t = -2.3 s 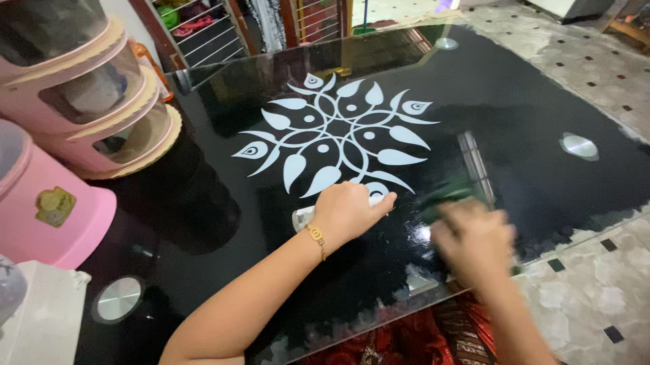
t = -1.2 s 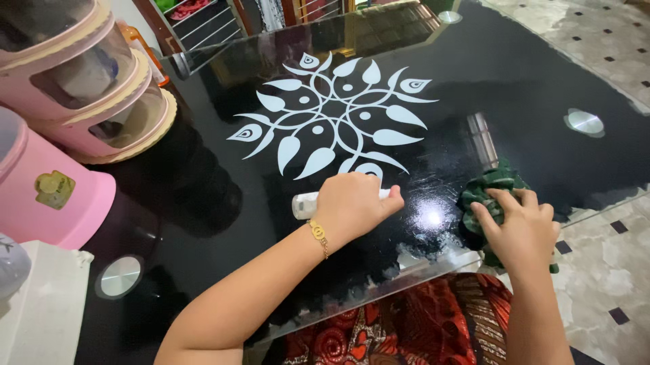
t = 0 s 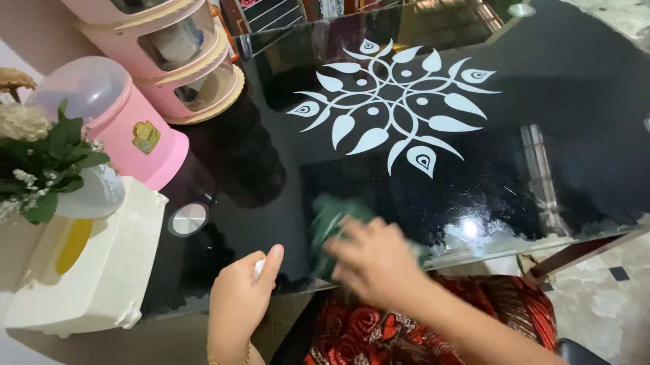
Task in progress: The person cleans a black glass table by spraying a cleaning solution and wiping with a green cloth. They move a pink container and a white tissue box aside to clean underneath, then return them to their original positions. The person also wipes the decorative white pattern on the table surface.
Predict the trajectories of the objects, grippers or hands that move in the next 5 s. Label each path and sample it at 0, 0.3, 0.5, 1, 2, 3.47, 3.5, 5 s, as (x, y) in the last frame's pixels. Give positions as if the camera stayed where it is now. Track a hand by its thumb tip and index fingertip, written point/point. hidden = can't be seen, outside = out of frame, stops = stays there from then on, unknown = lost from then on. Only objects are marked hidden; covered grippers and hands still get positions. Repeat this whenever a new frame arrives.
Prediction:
dark green cloth: (343, 235) (404, 167) (378, 168) (313, 161) (277, 200) (525, 202) (555, 199) (524, 178)
small white spray bottle: (254, 274) (223, 280) (229, 289) (209, 295) (202, 293) (444, 177) (446, 174) (467, 138)
left hand: (278, 249)/(264, 287) (241, 251)/(242, 284) (234, 255)/(238, 289) (212, 262)/(218, 296) (198, 266)/(209, 295) (517, 176)/(472, 189) (520, 170)/(477, 183) (525, 113)/(498, 130)
right hand: (344, 269)/(334, 245) (391, 179)/(393, 154) (362, 188)/(367, 180) (296, 184)/(290, 163) (263, 226)/(253, 202) (525, 220)/(526, 200) (539, 213)/(541, 194) (514, 187)/(517, 166)

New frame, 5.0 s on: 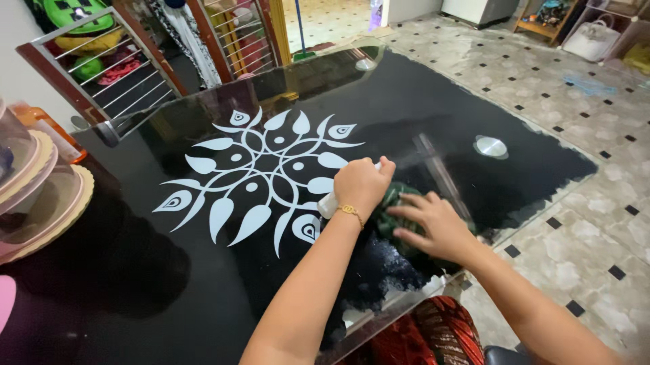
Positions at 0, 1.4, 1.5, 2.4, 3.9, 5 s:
dark green cloth: (408, 215) (411, 180) (474, 161) (467, 212) (438, 136) (335, 145)
small white spray bottle: (347, 190) (343, 185) (345, 185) (380, 205) (293, 165) (235, 176)
left hand: (386, 158)/(373, 174) (385, 154)/(366, 172) (389, 156)/(370, 173) (435, 187)/(410, 201) (324, 140)/(308, 164) (256, 138)/(251, 162)
right hand: (403, 226)/(400, 204) (411, 200)/(402, 180) (461, 168)/(461, 148) (464, 226)/(464, 207) (414, 141)/(423, 126) (334, 162)/(327, 146)

